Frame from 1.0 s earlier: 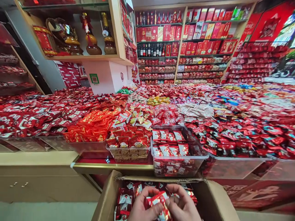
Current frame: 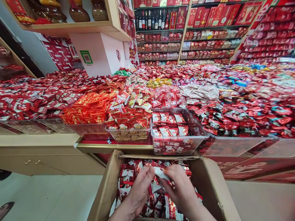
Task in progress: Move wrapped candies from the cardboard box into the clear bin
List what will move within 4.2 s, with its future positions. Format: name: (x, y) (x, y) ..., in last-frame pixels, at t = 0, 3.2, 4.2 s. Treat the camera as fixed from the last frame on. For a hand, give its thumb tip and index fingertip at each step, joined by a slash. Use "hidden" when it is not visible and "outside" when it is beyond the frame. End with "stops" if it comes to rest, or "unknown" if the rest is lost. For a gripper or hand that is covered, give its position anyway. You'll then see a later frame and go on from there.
red and white candy packets: (160, 174) (152, 180) (160, 170)
left hand: (154, 167)/(159, 170) (158, 181)/(153, 166) (156, 168)/(154, 170)
right hand: (165, 179)/(163, 173) (161, 177)/(161, 176) (169, 179)/(171, 162)

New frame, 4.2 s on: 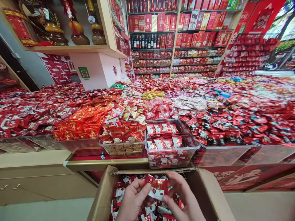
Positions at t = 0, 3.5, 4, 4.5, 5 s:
red and white candy packets: hidden (160, 203) (159, 186) (160, 185) (157, 185)
left hand: (152, 185)/(150, 187) (138, 195)/(134, 202) (160, 198)/(155, 182) (160, 191)/(160, 186) (154, 179)/(158, 179)
right hand: (166, 197)/(167, 177) (162, 194)/(165, 200) (162, 184)/(161, 182) (163, 187)/(164, 189) (164, 181)/(160, 182)

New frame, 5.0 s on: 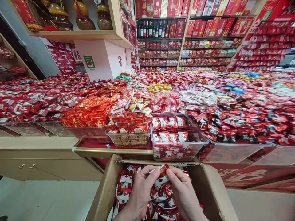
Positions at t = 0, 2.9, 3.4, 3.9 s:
red and white candy packets: (161, 174) (156, 134) stops
right hand: (168, 171)/(164, 172) (158, 138)/(157, 134) (164, 208)/(158, 198) (166, 200)/(165, 206)

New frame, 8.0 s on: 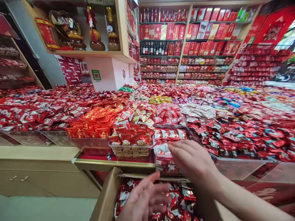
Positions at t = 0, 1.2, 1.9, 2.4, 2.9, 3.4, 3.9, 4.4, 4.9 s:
red and white candy packets: (162, 149) (170, 135) (172, 134) (175, 134) stops
red and white candy packets: hidden hidden hidden hidden hidden (169, 199) (165, 198) (166, 190) (170, 193)
left hand: (153, 184)/(160, 178) (168, 142)/(169, 137) (170, 139)/(169, 137) unknown
right hand: (174, 154)/(168, 149) (174, 135)/(175, 136) (172, 132)/(175, 131) unknown

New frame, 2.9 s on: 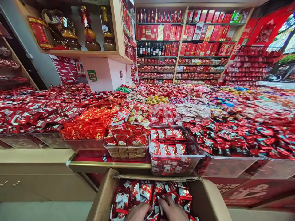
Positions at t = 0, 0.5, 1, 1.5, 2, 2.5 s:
red and white candy packets: hidden (165, 198) (160, 198) (160, 190) (165, 193) (165, 186)
left hand: outside/(153, 214) (150, 204)/(150, 191) (158, 185)/(162, 189) (161, 190)/(156, 173) (158, 181)/(164, 181) (165, 193)/(161, 174)
right hand: outside/(158, 201) (170, 203)/(169, 203) (167, 197)/(169, 208) (172, 200)/(171, 185) (175, 190)/(174, 196) (176, 196)/(175, 186)

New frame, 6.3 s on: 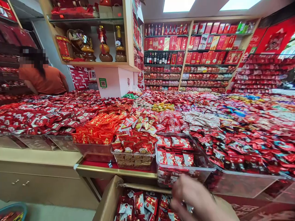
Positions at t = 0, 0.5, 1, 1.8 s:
red and white candy packets: hidden hidden (166, 219) (170, 208)
left hand: (127, 179)/(128, 179) (129, 179)/(126, 189) outside/(170, 208) (167, 203)/(174, 209)

